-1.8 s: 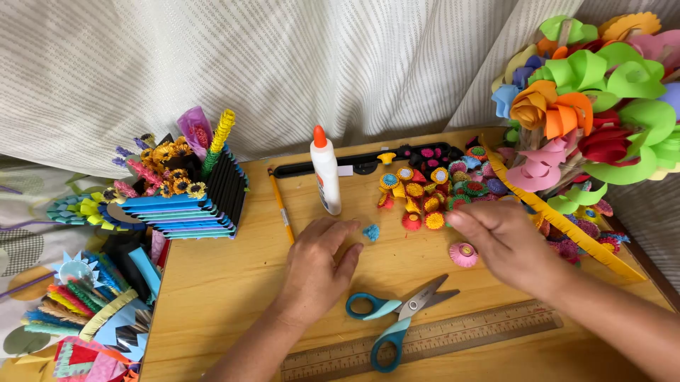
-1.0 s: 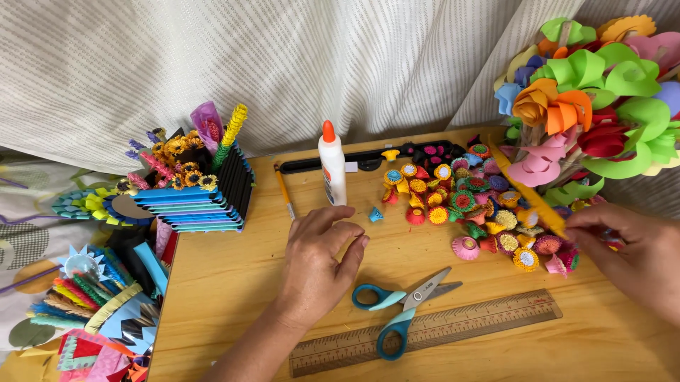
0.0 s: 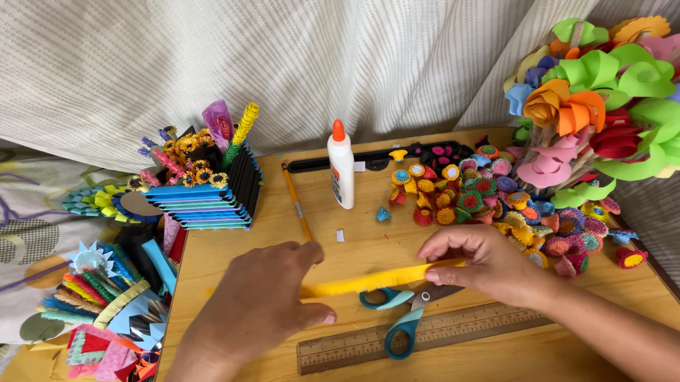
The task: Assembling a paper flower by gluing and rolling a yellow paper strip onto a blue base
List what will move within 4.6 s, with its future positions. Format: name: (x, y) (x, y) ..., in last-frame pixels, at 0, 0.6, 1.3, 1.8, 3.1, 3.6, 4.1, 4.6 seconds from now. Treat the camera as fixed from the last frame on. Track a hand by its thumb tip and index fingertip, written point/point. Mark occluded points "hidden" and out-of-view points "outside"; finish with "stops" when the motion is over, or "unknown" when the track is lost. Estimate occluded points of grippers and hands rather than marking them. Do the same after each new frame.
yellow fringed paper strip: (335, 288) (281, 270) (294, 295) (282, 304) (249, 299) (280, 287) (282, 286) (283, 283)
small blue rolled paper base: (382, 214) (382, 214) (382, 214) (382, 214) (394, 239) (393, 254) (396, 256) (392, 252)
left hand: (333, 322)/(315, 268) (383, 299)/(367, 297) (383, 272)/(388, 270) (396, 276)/(397, 276) (374, 259)/(373, 267) (394, 268)/(387, 279) (390, 262)/(385, 272) (396, 272)/(383, 283)
right hand: (429, 279)/(420, 261) (419, 295)/(415, 285) (424, 278)/(412, 251) (420, 275)/(408, 261) (402, 249)/(389, 229) (404, 259)/(390, 248) stops

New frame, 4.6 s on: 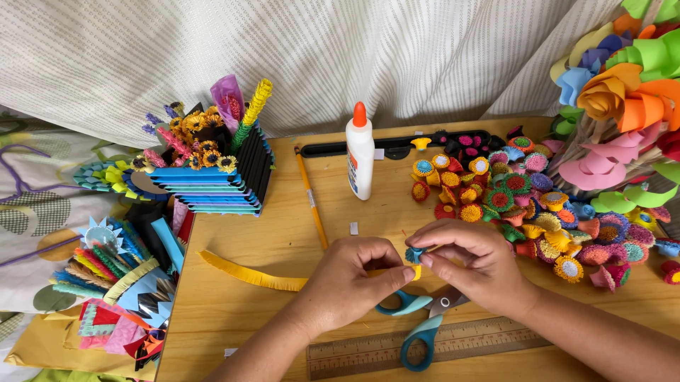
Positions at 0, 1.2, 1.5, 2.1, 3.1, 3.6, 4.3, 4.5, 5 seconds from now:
yellow fringed paper strip: (292, 283) (341, 274) stops
small blue rolled paper base: (414, 255) (427, 225) stops
white glue bottle with orange cap: (360, 155) (388, 135) (385, 145) (383, 151) (386, 154) (383, 153) (361, 123) (363, 132) (368, 140)
left hand: (414, 273)/(400, 284) (373, 158)/(366, 123) (399, 174)/(388, 146) (398, 181)/(389, 153) (401, 181)/(390, 154) (401, 181)/(389, 153) (371, 156)/(379, 153) (369, 161)/(378, 158) (380, 167)/(401, 157)
right hand: (422, 262)/(414, 245) (440, 223)/(424, 211) (436, 225)/(422, 210) (435, 226)/(423, 214) (433, 227)/(422, 215) (433, 226)/(421, 202) stops

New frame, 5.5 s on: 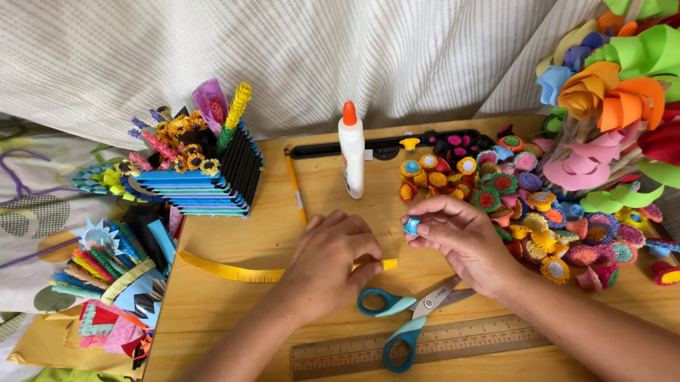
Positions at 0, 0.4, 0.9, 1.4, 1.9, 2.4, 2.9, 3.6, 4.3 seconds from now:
yellow fringed paper strip: (274, 276) (285, 265) (292, 263) (293, 261) (289, 260) (293, 266) (295, 266) (294, 263) (290, 254)
small blue rolled paper base: (411, 226) (406, 233) (405, 239) stops
left hand: (380, 267)/(376, 263) (394, 248)/(390, 248) (392, 244)/(388, 243) (392, 243)/(387, 243) (387, 241)/(382, 241) (397, 243)/(391, 244) (397, 243)/(392, 245) (396, 244)/(392, 244) (392, 247)/(388, 247)
right hand: (419, 231)/(414, 214) (413, 244)/(409, 224) (414, 246)/(407, 230) (414, 244)/(405, 231) (413, 247)/(404, 234) (411, 246)/(403, 232) (413, 245)/(404, 231) (409, 248)/(406, 233) (411, 252)/(402, 215)

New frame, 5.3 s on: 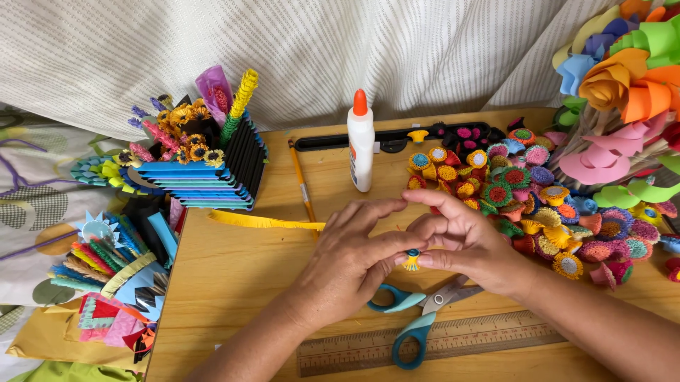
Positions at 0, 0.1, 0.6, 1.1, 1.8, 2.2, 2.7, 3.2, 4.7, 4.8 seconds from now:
yellow fringed paper strip: (306, 225) (305, 229) (305, 237) (302, 221) (302, 231) (301, 247) (304, 240) stops
small blue rolled paper base: (412, 255) (413, 258) (416, 265) (405, 245) (405, 238) (408, 241) (410, 244) (410, 248) (416, 254) (416, 254)
left hand: (399, 254)/(425, 239) (400, 257)/(424, 246) (409, 266)/(426, 253) (402, 248)/(400, 234) (414, 246)/(394, 227) (411, 251)/(412, 227) (399, 247)/(414, 233) (400, 249)/(413, 235) (391, 253)/(407, 244) (392, 252)/(408, 243)
right hand: (420, 262)/(406, 197) (421, 264)/(405, 199) (424, 270)/(407, 213) (417, 247)/(415, 240) (416, 251)/(411, 235) (417, 241)/(414, 234) (417, 243)/(415, 235) (418, 251)/(413, 243) (411, 266)/(404, 252) (411, 266)/(403, 252)

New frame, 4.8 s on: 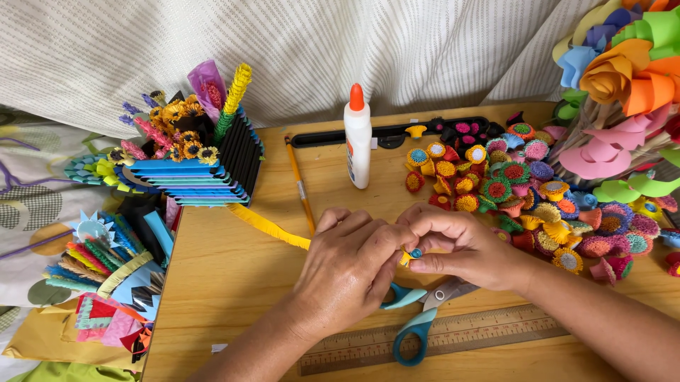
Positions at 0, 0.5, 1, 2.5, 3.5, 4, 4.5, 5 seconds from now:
yellow fringed paper strip: (300, 242) (300, 242) (300, 242) (297, 235) (306, 241) (292, 246) (293, 257) (288, 240)
small blue rolled paper base: (415, 254) (413, 249) (412, 247) hidden hidden (409, 237) stops
left hand: (391, 252)/(407, 242) (392, 247)/(403, 237) (398, 247)/(402, 238) (392, 233)/(419, 216) (404, 233)/(423, 221) (415, 256)/(388, 243) (413, 262)/(399, 237) (392, 245)/(388, 245)
right hand: (410, 266)/(402, 252) (411, 265)/(407, 248) (415, 260)/(402, 242) (412, 259)/(401, 221) (416, 238)/(410, 234) (413, 237)/(407, 227) stops

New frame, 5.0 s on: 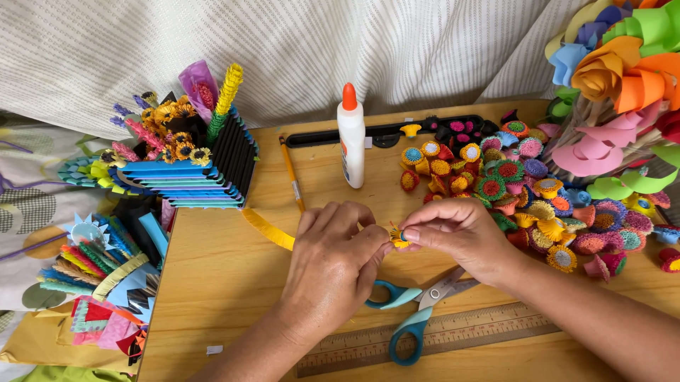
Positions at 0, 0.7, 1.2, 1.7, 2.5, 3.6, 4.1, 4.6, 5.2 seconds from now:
yellow fringed paper strip: (284, 240) (287, 236) (301, 237) (304, 235) (295, 242) (285, 244) (287, 242) (283, 231) (278, 230)
small blue rolled paper base: (403, 236) (403, 250) (409, 262) (414, 260) (404, 240) (401, 243) (406, 254) (396, 242) (387, 227)
left hand: (386, 244)/(383, 244) (383, 247)/(384, 249) (393, 259)/(420, 246) (407, 260)/(406, 253) (417, 243)/(393, 237) (387, 242)/(382, 244) (379, 256)/(417, 234) (384, 239)/(391, 233) (392, 232)/(381, 223)
right hand: (408, 236)/(402, 228) (407, 252)/(402, 244) (410, 261)/(390, 202) (415, 252)/(393, 177) (410, 240)/(403, 234) (405, 243)/(398, 237) (409, 249)/(397, 234) (411, 231)/(396, 213) (409, 236)/(395, 220)

